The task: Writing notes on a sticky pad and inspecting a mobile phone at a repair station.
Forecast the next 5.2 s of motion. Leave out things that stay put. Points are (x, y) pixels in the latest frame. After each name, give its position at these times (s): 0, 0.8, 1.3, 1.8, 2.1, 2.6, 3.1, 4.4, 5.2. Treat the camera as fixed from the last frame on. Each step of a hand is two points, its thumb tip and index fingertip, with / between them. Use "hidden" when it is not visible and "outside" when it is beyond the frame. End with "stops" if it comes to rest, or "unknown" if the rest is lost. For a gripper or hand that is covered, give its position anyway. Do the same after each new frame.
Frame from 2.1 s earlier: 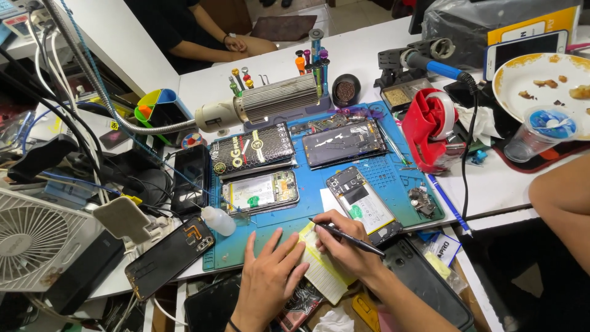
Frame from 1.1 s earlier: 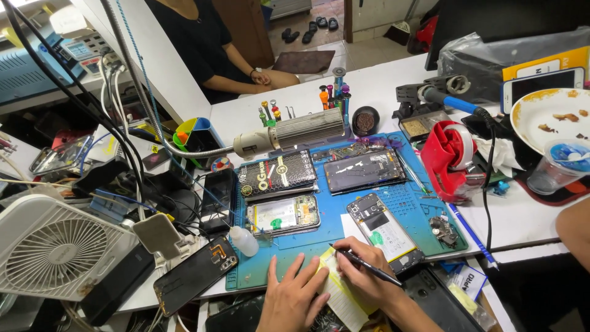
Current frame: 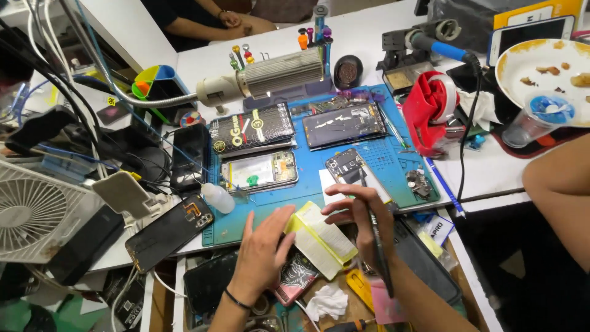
black pen: (376, 235) (362, 222) (399, 206) (324, 227) (338, 206) (336, 209) (337, 207) (336, 208) (334, 228)
yellow sticky label pad: (320, 240) (327, 263) (314, 235) (303, 235) (302, 233) (301, 231) (303, 232) (302, 233) (302, 238)
left hand: (294, 237)/(294, 207) (312, 249)/(308, 236) (289, 219)/(283, 208) (288, 233)/(286, 219) (286, 234)/(285, 216) (286, 234)/(285, 216) (286, 234)/(286, 216) (286, 235)/(285, 217) (286, 242)/(284, 220)
right hand: (353, 204)/(339, 197) (345, 229)/(328, 218) (385, 193)/(353, 185) (301, 208)/(297, 202) (304, 207)/(306, 211) (302, 207)/(304, 211) (303, 206)/(305, 212) (304, 206)/(307, 212) (300, 214)/(295, 206)

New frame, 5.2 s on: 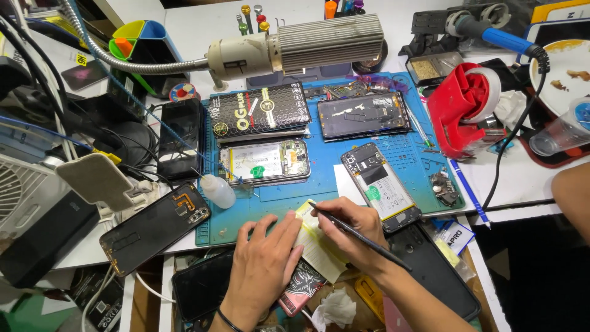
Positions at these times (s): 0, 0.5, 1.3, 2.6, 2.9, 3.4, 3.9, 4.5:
black pen: (361, 238) (356, 220) (360, 212) (377, 212) stops
yellow sticky label pad: (319, 243) (320, 247) (320, 244) (325, 249) (327, 248) (327, 249) (326, 248) (329, 251)
left hand: (299, 247)/(299, 222) (300, 252)/(300, 226) (299, 249)/(300, 226) (297, 215)/(297, 220) (301, 218)/(298, 222) (299, 213)/(301, 217) (301, 216)/(298, 220) (296, 220)/(295, 230)
right hand: (321, 218)/(315, 207) (316, 216)/(315, 216) (318, 217)/(319, 220) (334, 209)/(328, 206) (335, 208)/(328, 206) stops

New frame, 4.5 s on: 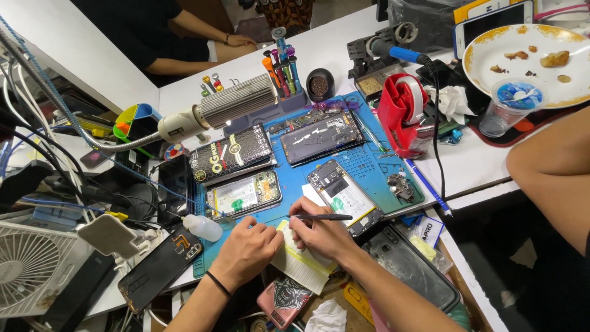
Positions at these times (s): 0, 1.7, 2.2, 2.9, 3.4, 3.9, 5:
black pen: (320, 217) (315, 225) (242, 228) (273, 213) stops
yellow sticky label pad: (303, 260) (294, 258) (288, 258) (289, 252) (288, 241) stops
pink phone with a bearded face decal: (285, 298) (285, 298) (285, 298) (285, 298) (270, 293) (275, 331) (327, 310)
small white label sticker: hidden hidden hidden (221, 264) (226, 267) (228, 283) (306, 300)
left hand: (269, 236)/(269, 246) (247, 240)/(250, 237) unknown
right hand: (291, 222)/(291, 221) (290, 211)/(285, 212) (279, 223)/(285, 228) (325, 284)/(317, 270) (289, 294)/(266, 283) outside (328, 302)/(311, 276)

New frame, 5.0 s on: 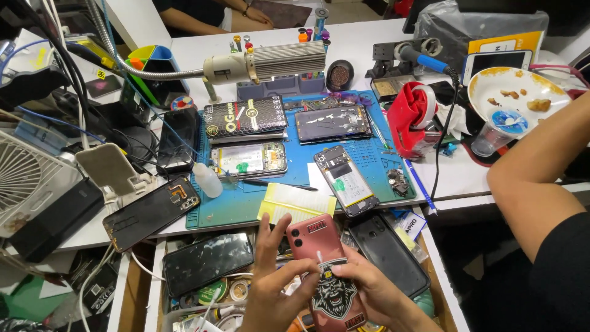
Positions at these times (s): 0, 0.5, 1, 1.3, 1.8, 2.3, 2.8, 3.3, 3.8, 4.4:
pink phone with a bearded face decal: (326, 277) (324, 290) (326, 288) (328, 289) (326, 289) (331, 279) (332, 277) (334, 279) (335, 280) (339, 277)
small white label sticker: (320, 259) (320, 265) (319, 270) (318, 271) (321, 268) (324, 266) (328, 263) (330, 263) (332, 264) (336, 260)
left hand: (318, 274)/(320, 272) (316, 286)/(325, 274) (313, 281)/(319, 268) (312, 283)/(316, 272) (314, 282)/(319, 269) (325, 300)/(328, 260) (314, 307)/(316, 273) (294, 322)/(282, 273) (287, 288)/(285, 262) (278, 292)/(276, 308)
right hand: (331, 268)/(314, 245) (322, 285)/(310, 245) (323, 273)/(309, 247) (322, 268)/(307, 249) (322, 262)/(306, 244) (332, 253)/(318, 232) (339, 257)/(325, 237) (344, 258)/(330, 238) (350, 258)/(332, 240) (354, 257)/(337, 237)

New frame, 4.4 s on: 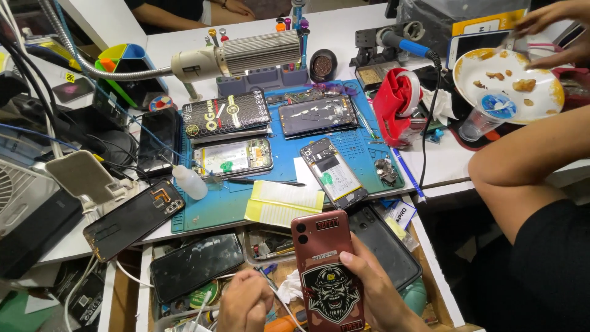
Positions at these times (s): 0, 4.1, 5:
pink phone with a bearded face decal: (328, 272) hidden (274, 259)
gold phone with white front: hidden (513, 59) (366, 231)
left hand: (267, 292)/(268, 307) (322, 265)/(333, 259) (383, 296)/(383, 280)
right hand: (342, 251)/(325, 231) (575, 89)/(565, 72) (414, 179)/(363, 153)

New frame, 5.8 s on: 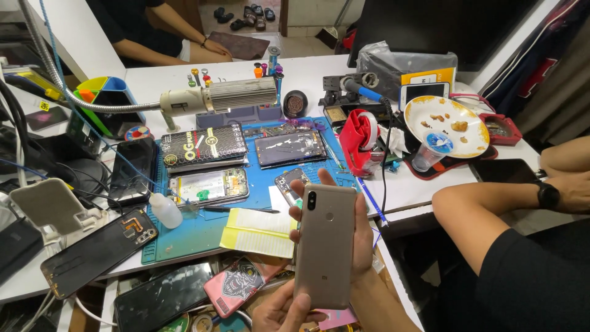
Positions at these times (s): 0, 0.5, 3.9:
gold phone with white front: (325, 247) (318, 253) (317, 260)
left hand: (305, 291)/(306, 273) (297, 295)/(297, 279) (328, 236)/(288, 175)
right hand: (363, 195)/(322, 171) (339, 199)/(313, 199) (348, 249)/(294, 246)

